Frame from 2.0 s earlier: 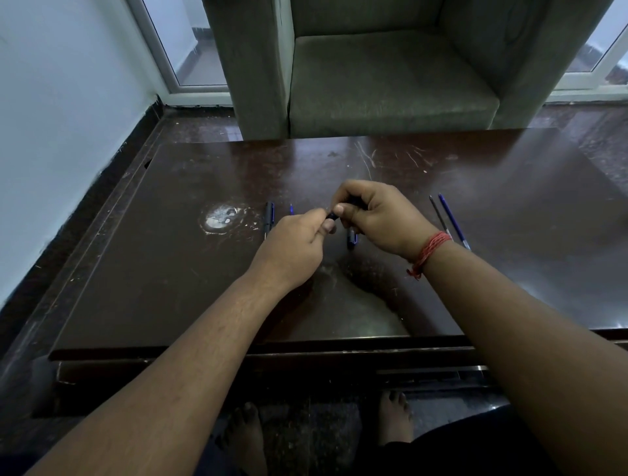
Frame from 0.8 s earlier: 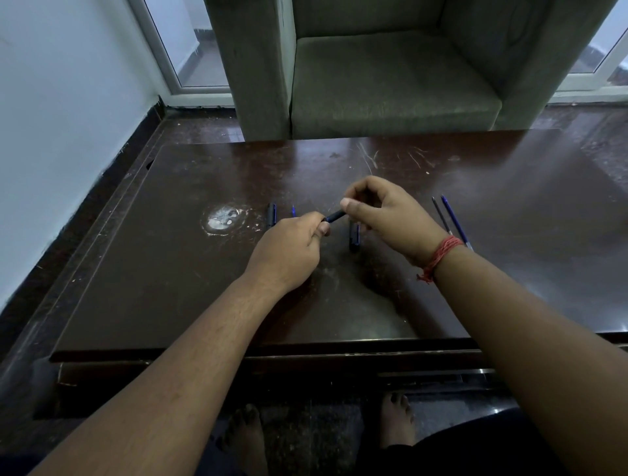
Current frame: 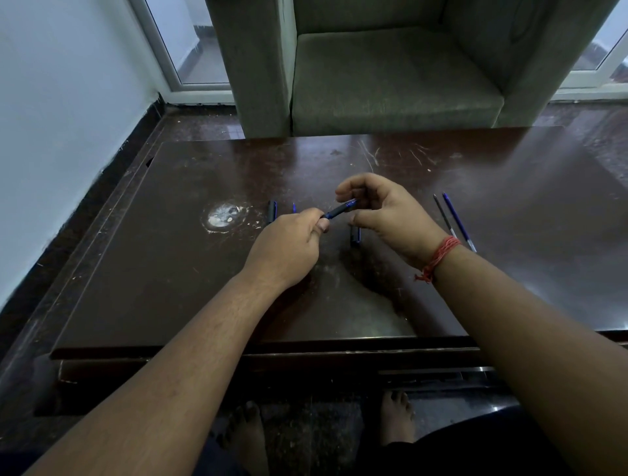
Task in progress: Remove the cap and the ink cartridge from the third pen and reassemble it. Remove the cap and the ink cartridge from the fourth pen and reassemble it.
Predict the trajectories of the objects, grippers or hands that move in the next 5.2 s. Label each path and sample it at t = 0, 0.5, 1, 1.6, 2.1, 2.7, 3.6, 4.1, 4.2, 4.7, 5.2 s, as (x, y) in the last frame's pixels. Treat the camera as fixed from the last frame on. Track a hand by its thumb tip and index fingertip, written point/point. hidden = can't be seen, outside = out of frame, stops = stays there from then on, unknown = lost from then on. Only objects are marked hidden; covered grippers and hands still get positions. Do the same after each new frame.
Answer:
black and blue pen tip section: (341, 208) (347, 205) (374, 180) (332, 225) (332, 234) stops
blue ink cartridge: hidden (330, 215) (328, 199) (315, 191) (329, 197) (337, 197) (301, 249) (298, 245) stops
thin black ink cartridge: (444, 214) (444, 214) (444, 214) (444, 214) (444, 214) (444, 214) (444, 214) (444, 214) (444, 214) (444, 214) (431, 204)
left hand: (323, 216)/(323, 228) (323, 216)/(324, 224) (312, 207)/(318, 206) (302, 200)/(308, 201) (314, 206)/(321, 204) (319, 208)/(327, 205) (258, 188)/(271, 192) (265, 192)/(275, 195) (269, 194)/(279, 196) (287, 200)/(296, 201) (290, 202)/(299, 204)
right hand: (352, 218)/(340, 196) (363, 205)/(358, 197) (387, 181)/(389, 183) (332, 227)/(343, 227) (333, 198)/(336, 210) (345, 191)/(345, 200) (309, 210)/(313, 204) (324, 196)/(332, 190) (355, 188)/(366, 184) (442, 207)/(453, 210) (446, 208)/(452, 213)

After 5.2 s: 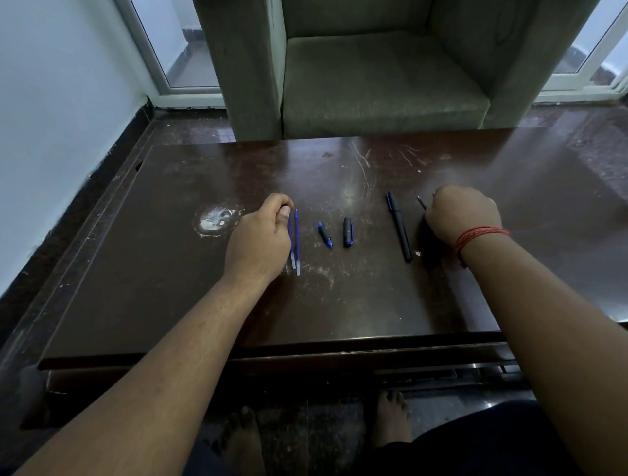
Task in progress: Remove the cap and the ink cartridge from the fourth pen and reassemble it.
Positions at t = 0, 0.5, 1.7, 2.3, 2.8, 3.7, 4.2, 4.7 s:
black pen barrel: hidden hidden (289, 209) (313, 216) (317, 216) (296, 208) (309, 219) (312, 221)
black and blue pen tip section: (325, 235) (325, 235) (325, 235) (325, 235) (325, 235) (327, 201) (355, 185) (345, 198)
thin black ink cartridge: (422, 203) (418, 240) hidden (358, 185) (336, 195) (310, 193) (326, 205) (324, 211)
left hand: (283, 204)/(291, 206) (285, 204)/(294, 208) (295, 207)/(299, 212) (317, 219)/(317, 228) (319, 219)/(317, 228) (301, 209)/(301, 221) (311, 220)/(310, 229) (314, 221)/(313, 229)
right hand: (436, 207)/(442, 213) (421, 206)/(433, 213) (410, 175)/(417, 175) (371, 172)/(373, 168) (329, 203)/(328, 196) (340, 200)/(335, 198) (372, 182)/(356, 181) (359, 193)/(345, 191)

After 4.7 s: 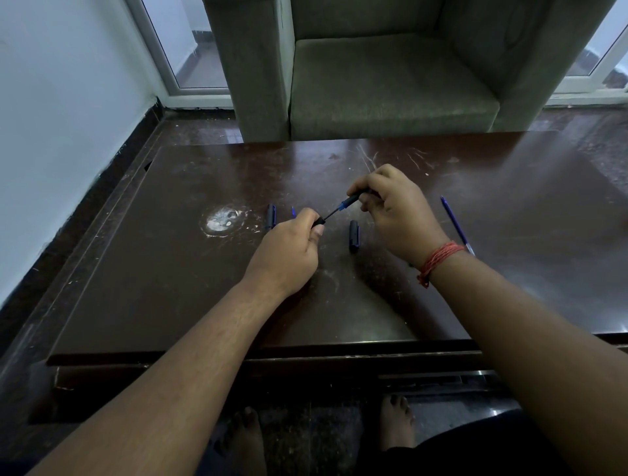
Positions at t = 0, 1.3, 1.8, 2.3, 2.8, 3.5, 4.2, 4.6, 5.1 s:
black pen barrel: (318, 223) (329, 230) (327, 228) (327, 228) (326, 227) (328, 226) (302, 214) (306, 218) (319, 224)
black and blue pen tip section: (351, 200) (339, 225) (351, 216) (349, 215) (347, 215) (342, 220) (320, 201) (325, 206) (333, 216)
black pen cap with blue clip: (353, 236) (353, 236) (353, 236) (353, 236) (353, 236) (353, 236) (354, 231) (358, 199) (353, 206)
left hand: (320, 223)/(319, 231) (331, 232)/(326, 238) (331, 230)/(328, 236) (331, 231)/(328, 238) (329, 230)/(328, 236) (328, 229)/(322, 237) (305, 213)/(302, 223) (308, 218)/(304, 228) (319, 225)/(315, 232)
right hand: (366, 196)/(351, 194) (346, 220)/(346, 218) (335, 221)/(346, 220) (343, 221)/(343, 215) (339, 218)/(341, 210) (344, 215)/(347, 221) (339, 234)/(357, 222) (371, 191)/(363, 194) (365, 197)/(349, 200)

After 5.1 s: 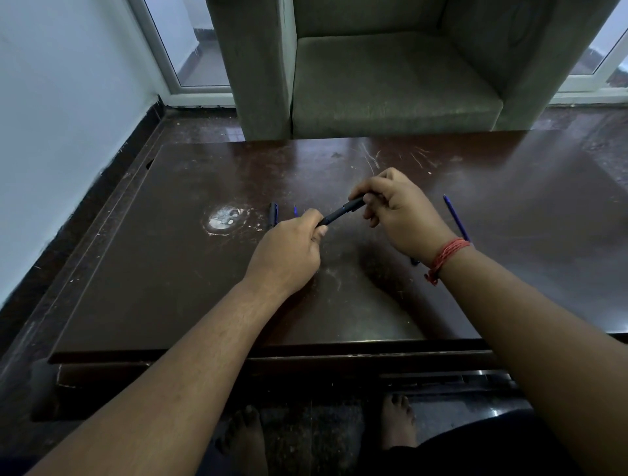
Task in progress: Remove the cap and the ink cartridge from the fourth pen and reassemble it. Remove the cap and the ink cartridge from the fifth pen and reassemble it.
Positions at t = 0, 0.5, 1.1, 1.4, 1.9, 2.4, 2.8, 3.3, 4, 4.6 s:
black pen barrel: (324, 222) (319, 218) (260, 196) (248, 219) (251, 222) (253, 237) stops
black pen cap with blue clip: (356, 204) (336, 210) (274, 183) (257, 209) (255, 212) stops
black pen barrel: (414, 261) (414, 261) (414, 261) (414, 261) (414, 261) (412, 239) (379, 220) (322, 225) (333, 224) (326, 225)
black pen cap with blue clip: hidden hidden hidden hidden (401, 204) (401, 201) (368, 199) (323, 195) (357, 207) (355, 209)
left hand: (322, 224)/(318, 230) (321, 221)/(318, 228) (266, 195)/(259, 205) (249, 218)/(242, 219) (254, 218)/(246, 220) (310, 220)/(307, 228) (321, 223)/(318, 231) (319, 209)/(328, 221) (338, 223)/(337, 236) (338, 222)/(336, 237)
right hand: (368, 195)/(352, 199) (347, 204)/(346, 201) (372, 179)/(375, 161) (373, 178)/(376, 165) (403, 170)/(405, 170) (405, 204)/(421, 207) (374, 215)/(389, 225) (320, 223)/(328, 231) (337, 206)/(339, 220) (341, 215)/(338, 216)

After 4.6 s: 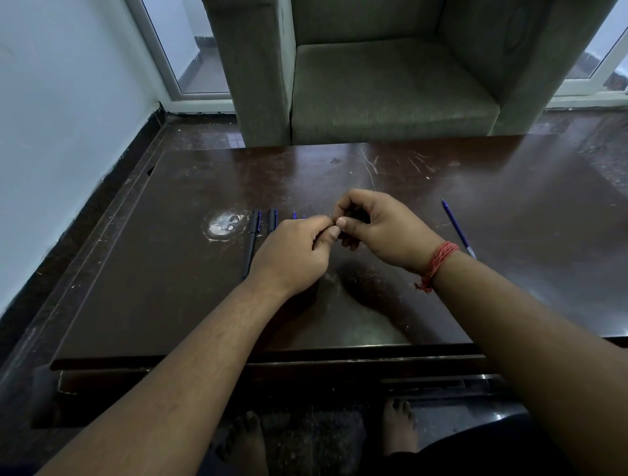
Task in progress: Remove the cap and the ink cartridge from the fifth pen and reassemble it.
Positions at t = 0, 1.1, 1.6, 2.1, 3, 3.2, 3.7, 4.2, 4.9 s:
black pen barrel: (324, 231) (312, 221) (332, 231) (331, 229) (327, 232) (325, 230) (322, 227) hidden hidden
black pen cap with blue clip: (353, 215) (367, 239) stops
black and blue pen tip section: hidden (323, 212) (340, 231) (339, 225) (338, 227) (343, 221) (344, 214) (380, 220) (381, 234)
blue ink cartridge: hidden hidden hidden hidden hidden hidden (329, 222) (327, 209) (331, 210)
left hand: (336, 227)/(334, 242) (314, 221)/(314, 229) (328, 231)/(328, 237) (324, 225)/(328, 238) (325, 226)/(324, 236) (321, 225)/(322, 233) (319, 221)/(325, 226) (309, 215)/(314, 221) (312, 216)/(316, 224)
right hand: (339, 220)/(336, 221) (374, 195)/(385, 208) (336, 216)/(340, 234) (332, 209)/(338, 216) (342, 212)/(343, 223) (347, 222)/(342, 211) (356, 204)/(351, 207) (383, 222)/(390, 225) (372, 193)/(381, 206)

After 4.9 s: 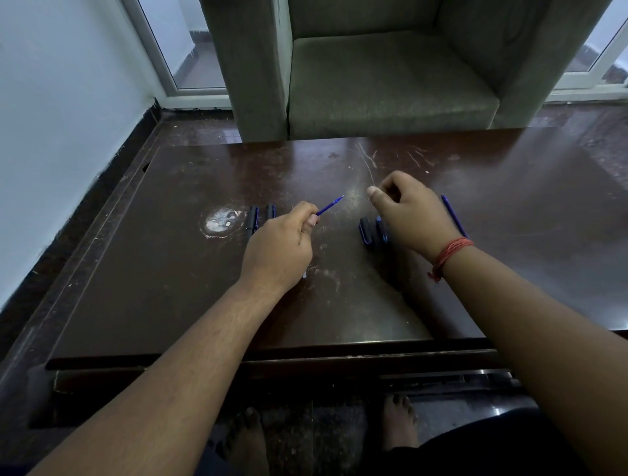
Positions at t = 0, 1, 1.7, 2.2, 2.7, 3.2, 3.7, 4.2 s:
black pen barrel: hidden hidden hidden hidden hidden (303, 218) (311, 215) (319, 218)
blue ink cartridge: (330, 205) (404, 197) (303, 247) (316, 248) stops
thick blue ink cartridge: (454, 217) (454, 217) (454, 217) (454, 217) (454, 217) (444, 221) (384, 180) (357, 186)
left hand: (311, 211)/(314, 219) (312, 210)/(318, 215) (278, 195)/(286, 204) (278, 195)/(285, 205) (299, 206)/(303, 216) (306, 211)/(306, 224) (314, 215)/(316, 223) (322, 219)/(325, 226)
right hand: (371, 188)/(381, 201) (416, 166)/(411, 174) (308, 216)/(316, 204) (312, 204)/(327, 198) (468, 218)/(485, 226) (435, 217)/(450, 218) (381, 178)/(395, 172) (355, 188)/(361, 181)

